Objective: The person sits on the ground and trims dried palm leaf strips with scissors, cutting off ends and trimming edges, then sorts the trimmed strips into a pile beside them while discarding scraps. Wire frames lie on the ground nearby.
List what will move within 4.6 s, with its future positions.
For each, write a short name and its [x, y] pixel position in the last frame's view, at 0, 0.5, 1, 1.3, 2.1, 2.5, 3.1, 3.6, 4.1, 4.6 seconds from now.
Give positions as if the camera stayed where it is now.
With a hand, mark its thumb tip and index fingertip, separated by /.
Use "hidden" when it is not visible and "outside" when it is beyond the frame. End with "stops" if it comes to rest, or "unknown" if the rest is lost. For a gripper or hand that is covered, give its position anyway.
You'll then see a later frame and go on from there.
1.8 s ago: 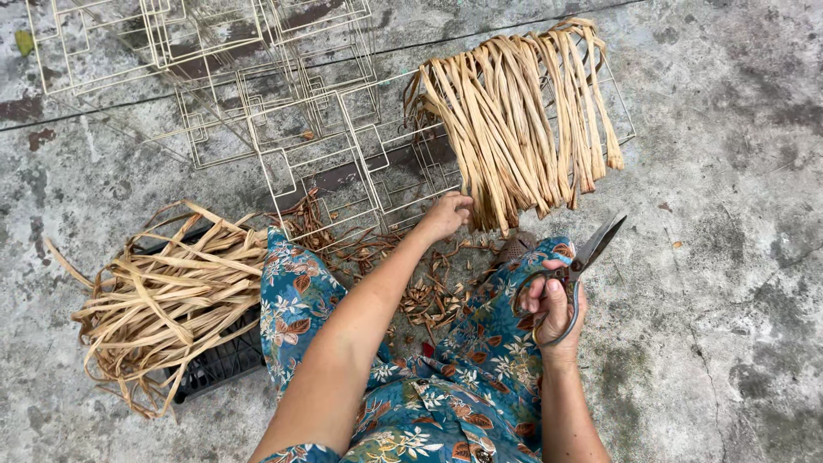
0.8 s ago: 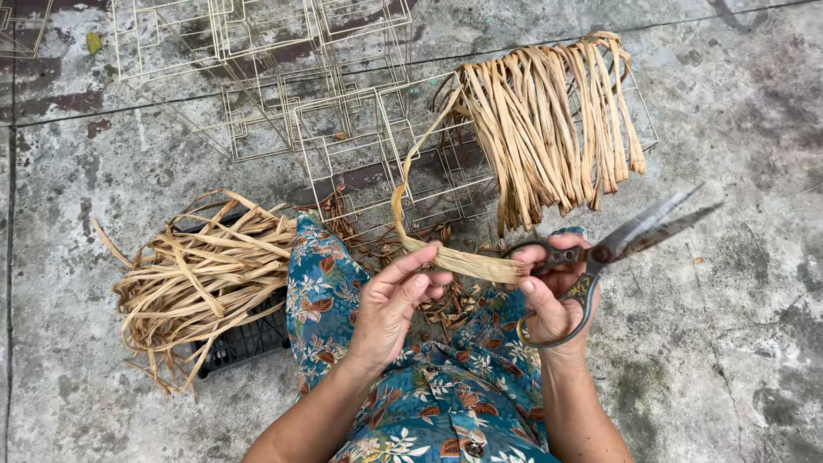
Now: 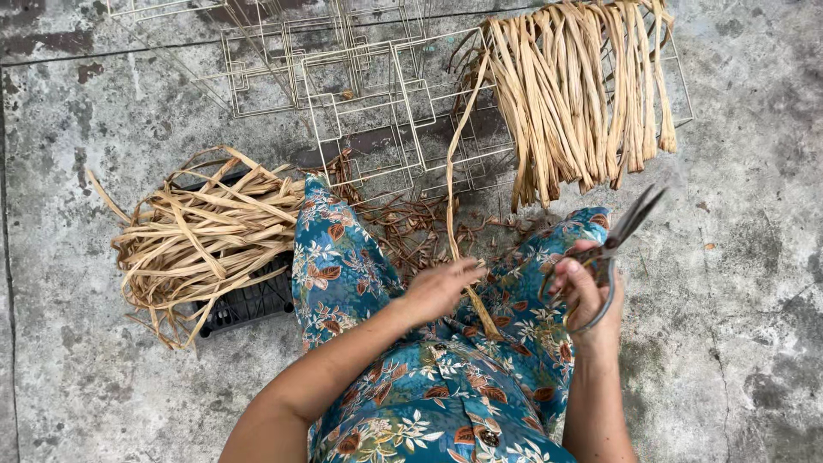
large metal scissors: [607, 250] [602, 250] [600, 287] [576, 260] [546, 244] [508, 267] [495, 275] [449, 266] [423, 322] [516, 293]
dried palm leaf strip: [451, 225] [481, 208] [476, 344] [479, 315] [492, 265] [461, 259] [471, 257] [403, 267] [424, 321] [411, 235]
left hand: [453, 291]/[478, 271] [489, 274]/[502, 272] [464, 331]/[491, 368] [474, 300]/[491, 310] [488, 279]/[489, 277] [463, 245]/[472, 249] [472, 255]/[472, 259] [355, 239]/[371, 233] [424, 231]/[438, 228] [433, 234]/[448, 228]
right hand: [570, 263]/[579, 244] [556, 271]/[573, 246] [526, 334]/[550, 266] [506, 294]/[531, 245] [496, 262]/[523, 222] [473, 307]/[506, 239] [466, 310]/[484, 266] [442, 301]/[450, 264] [440, 314]/[431, 290] [484, 301]/[496, 261]

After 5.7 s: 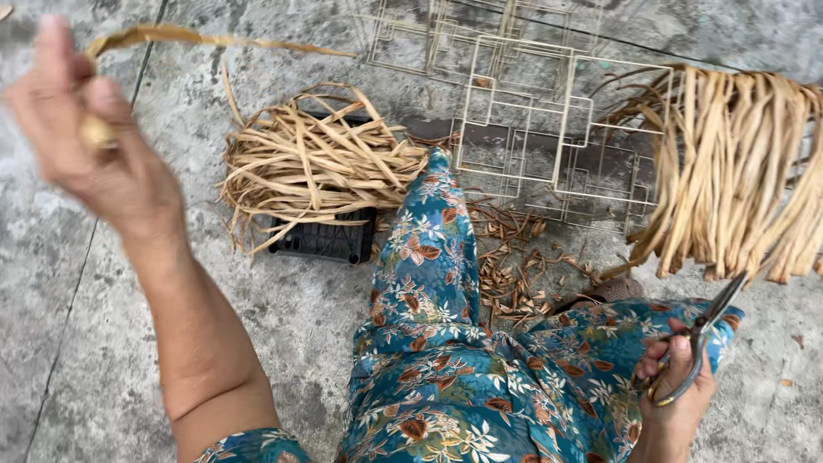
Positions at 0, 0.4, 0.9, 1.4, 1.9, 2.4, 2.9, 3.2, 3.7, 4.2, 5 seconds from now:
large metal scissors: [700, 328] [685, 338] [697, 371] [704, 388] [697, 370] [685, 365] [651, 380] [690, 453] outside outside [578, 412]
dried palm leaf strip: hidden hidden hidden hidden [733, 144] outside [541, 447] [554, 342] [572, 394] [578, 442] [551, 394]
left hand: [115, 85]/[72, 37] [385, 199]/[376, 147] [608, 252]/[613, 244] [644, 232]/[638, 236] [715, 172]/[697, 179] outside outside [551, 385]/[556, 377] [563, 425]/[555, 424] [580, 450]/[593, 446] [561, 385]/[576, 374]
right hand: [680, 338]/[673, 324] [670, 341]/[671, 326] [673, 368]/[677, 349] [680, 386]/[682, 366] [671, 375]/[674, 350] [652, 368]/[660, 344] [608, 373]/[633, 356] [589, 434]/[656, 408] outside outside [518, 427]/[596, 396]

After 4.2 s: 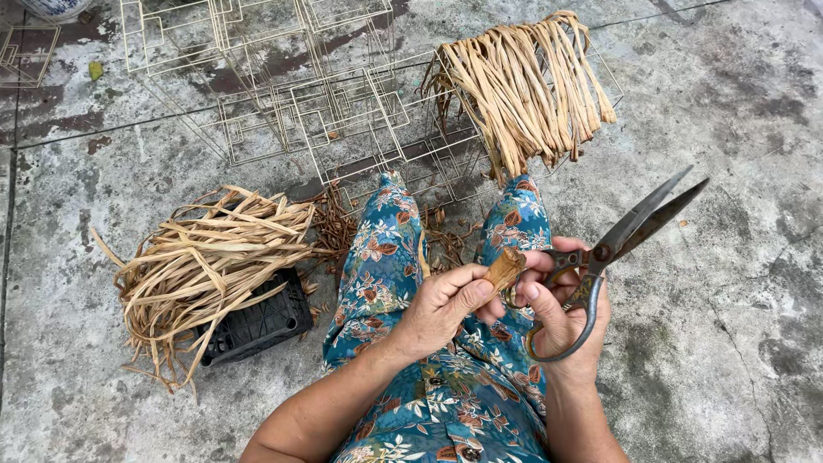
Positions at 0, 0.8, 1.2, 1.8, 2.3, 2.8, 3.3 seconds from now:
large metal scissors: [598, 256] [482, 266] [482, 271] [492, 266] [497, 245] [483, 272] [456, 277]
dried palm leaf strip: [489, 280] [452, 260] [450, 280] [448, 266] [408, 269] [407, 256] [432, 264]
left hand: [491, 284]/[506, 282] [451, 246]/[459, 235] [458, 253]/[461, 252] [446, 246]/[462, 244] [355, 217]/[372, 213] [391, 232]/[398, 221] [422, 246]/[427, 241]
right hand: [526, 285]/[558, 242] [449, 307]/[487, 247] [453, 304]/[483, 257] [448, 303]/[469, 260] [496, 263]/[509, 232] [454, 304]/[492, 247] [431, 326]/[463, 259]

